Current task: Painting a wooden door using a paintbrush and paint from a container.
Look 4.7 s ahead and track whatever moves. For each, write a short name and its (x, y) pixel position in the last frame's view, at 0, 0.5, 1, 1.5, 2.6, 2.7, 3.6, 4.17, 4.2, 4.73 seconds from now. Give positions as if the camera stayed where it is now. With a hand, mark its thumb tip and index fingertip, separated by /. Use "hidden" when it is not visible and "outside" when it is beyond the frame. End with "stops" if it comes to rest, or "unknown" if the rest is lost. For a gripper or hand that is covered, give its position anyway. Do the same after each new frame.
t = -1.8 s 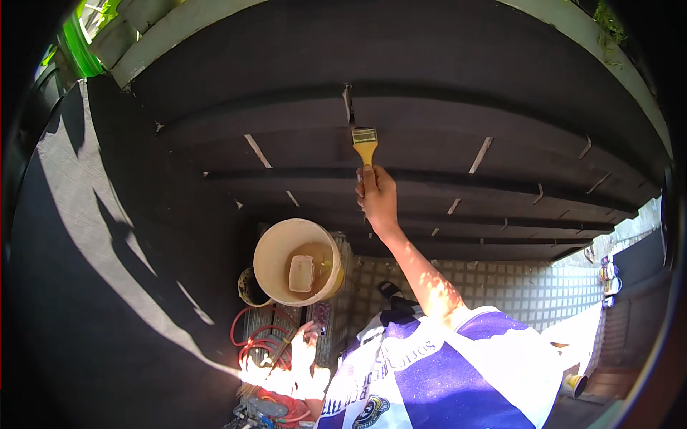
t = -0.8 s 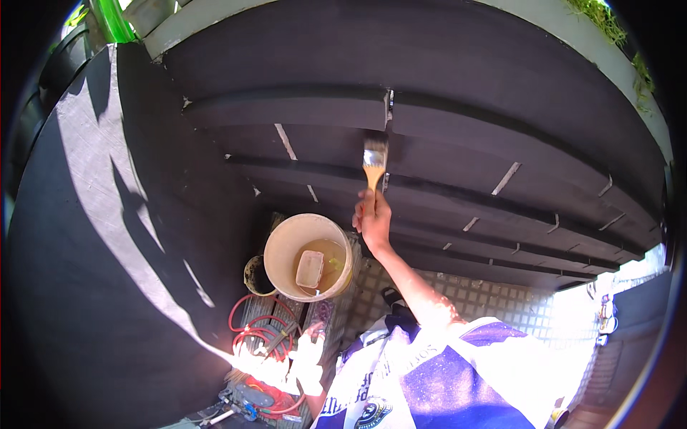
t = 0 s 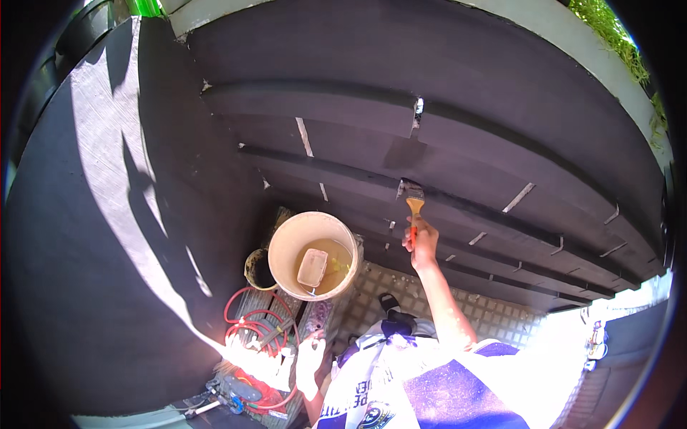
wooden paintbrush with orange handle tip: (414, 206) (398, 206) (396, 202) (425, 193) (427, 183) (475, 204) (388, 195) (389, 196) (411, 195) (371, 190)
left hand: (322, 344)/(321, 334) (322, 337)/(322, 326) (326, 338)/(327, 329) (333, 337)/(335, 328) (335, 336)/(338, 326) (336, 337)/(339, 327) (346, 340)/(350, 329) (333, 345)/(336, 336) (333, 345)/(335, 336) (330, 354)/(331, 343)
right hand: (418, 217)/(408, 220) (406, 219)/(394, 222) (395, 222)/(389, 221) (417, 211)/(433, 192) (416, 196)/(437, 179) (445, 201)/(467, 191) (381, 215)/(391, 198) (390, 218)/(399, 205) (406, 211)/(420, 200) (380, 211)/(384, 193)

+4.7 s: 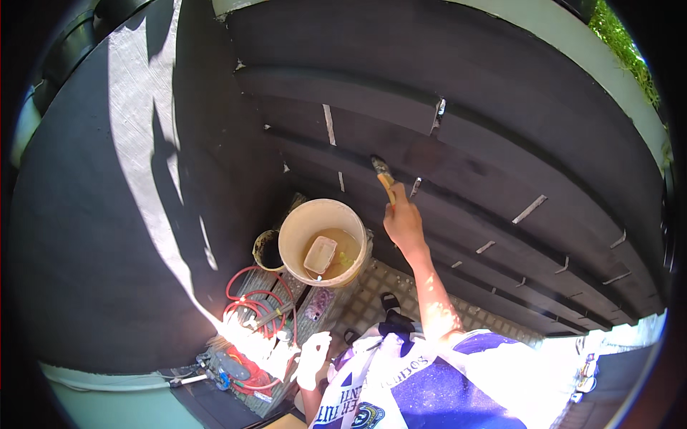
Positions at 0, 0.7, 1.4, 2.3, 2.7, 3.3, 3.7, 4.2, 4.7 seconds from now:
wooden paintbrush with orange handle tip: (388, 182) (399, 194) (484, 181) (429, 178) (480, 185) (469, 204) (467, 278) (551, 313) (552, 390)
left hand: (325, 341)/(328, 331) (320, 346)/(323, 337) (322, 333)/(320, 322) (332, 319)/(335, 310) (336, 317)/(340, 308) (337, 316)/(341, 306) (341, 319)/(347, 311) (414, 305)/(418, 286) (524, 306)/(525, 295)
right hand: (393, 204)/(400, 187) (404, 209)/(401, 194) (476, 204)/(487, 194) (438, 209)/(447, 185) (475, 215)/(486, 191) (476, 224)/(465, 228) (469, 293)/(461, 295) (545, 330)/(543, 325) (550, 397)/(550, 397)

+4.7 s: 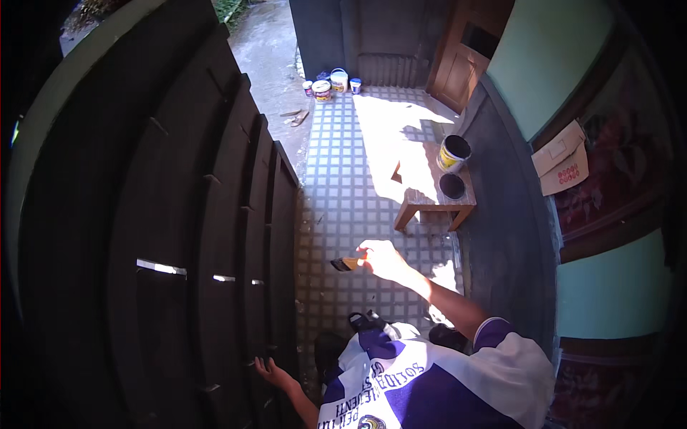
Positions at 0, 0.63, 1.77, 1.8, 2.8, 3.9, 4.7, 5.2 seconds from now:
wooden paintbrush with orange handle tip: (352, 263) hidden (445, 191) (448, 189) (451, 183) (436, 177) (448, 184) (444, 181)
left hand: (267, 361)/(256, 358) (292, 167)/(292, 160) (385, 149)/(386, 152) (388, 150)/(389, 154) (422, 185)/(422, 196) stops
right hand: (363, 261)/(363, 256) (411, 292)/(411, 296) (443, 193)/(448, 193) (444, 191)/(450, 190) (444, 187)/(454, 181) (434, 179)/(437, 180) (448, 185)/(451, 187) (445, 183)/(449, 185)

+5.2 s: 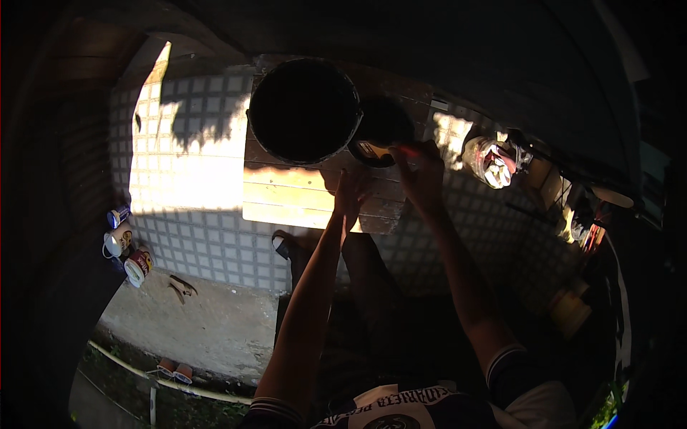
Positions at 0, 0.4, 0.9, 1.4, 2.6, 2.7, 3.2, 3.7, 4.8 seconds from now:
wooden paintbrush with orange handle tip: (384, 150) (448, 182) (390, 207) outside outside outside outside outside outside
left hand: (342, 170)/(361, 165) (327, 222)/(340, 221) (301, 297)/(308, 294) (373, 333)/(371, 324) (444, 313)/(440, 310) (447, 306)/(444, 303) (455, 310)/(454, 308) (454, 312)/(452, 311) (458, 296)/(456, 297)
right hand: (394, 155)/(399, 144) (463, 188)/(462, 184) (414, 230)/(408, 223) outside outside outside outside outside outside

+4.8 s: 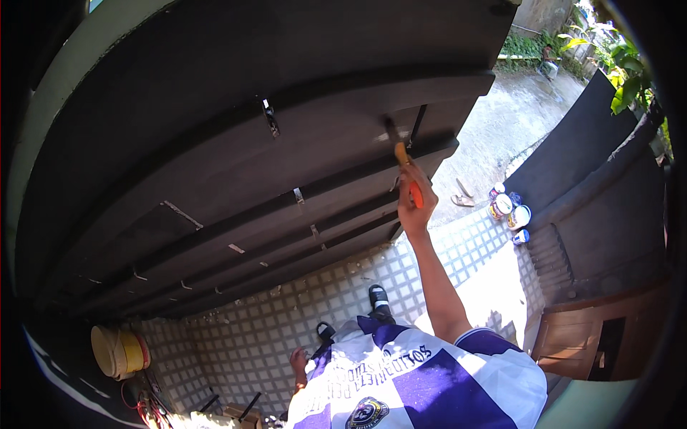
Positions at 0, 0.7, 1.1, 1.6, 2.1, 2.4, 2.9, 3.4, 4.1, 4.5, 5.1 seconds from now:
wooden paintbrush with orange handle tip: (403, 157) (399, 152) (447, 140) (383, 183) (430, 178) (444, 183) (447, 174) (446, 174) (397, 176) (416, 173) (375, 180)
left hand: (301, 346)/(299, 343) (306, 346)/(304, 342) (301, 344)/(300, 340) (303, 347)/(302, 342) (306, 355)/(304, 349) (310, 359)/(307, 353) (320, 348)/(316, 343) (322, 350)/(319, 344) (320, 351)/(318, 346) (321, 349)/(319, 344) (313, 347)/(298, 343)
right hand: (399, 180)/(401, 168) (404, 170)/(405, 162) (431, 157)/(434, 148) (402, 180)/(403, 174) (457, 189)/(444, 181) (467, 193)/(457, 188) (463, 183)/(459, 180) (458, 180)/(458, 179) (399, 189)/(399, 178) (406, 183)/(407, 177) (388, 184)/(386, 183)

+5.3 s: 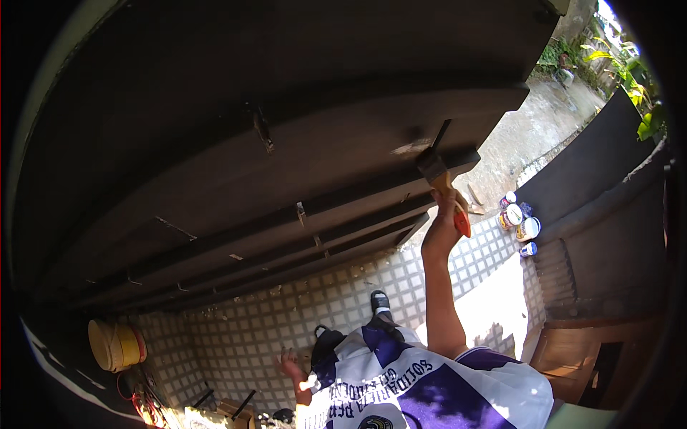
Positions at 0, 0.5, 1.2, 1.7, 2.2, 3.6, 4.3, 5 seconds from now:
wooden paintbrush with orange handle tip: (444, 188) (429, 244) (398, 189) (401, 214) (403, 200) (401, 187) (416, 173) (460, 157)
left hand: (285, 352)/(274, 348) (220, 310)/(209, 302) (253, 252)/(236, 235) (247, 248)/(228, 234) stops
right hand: (448, 196)/(444, 190) (452, 254)/(441, 240) (402, 201)/(402, 185) (406, 221)/(403, 203) (420, 219)/(414, 199) (420, 203)/(400, 193) (444, 191)/(421, 188) (463, 180)/(450, 168)

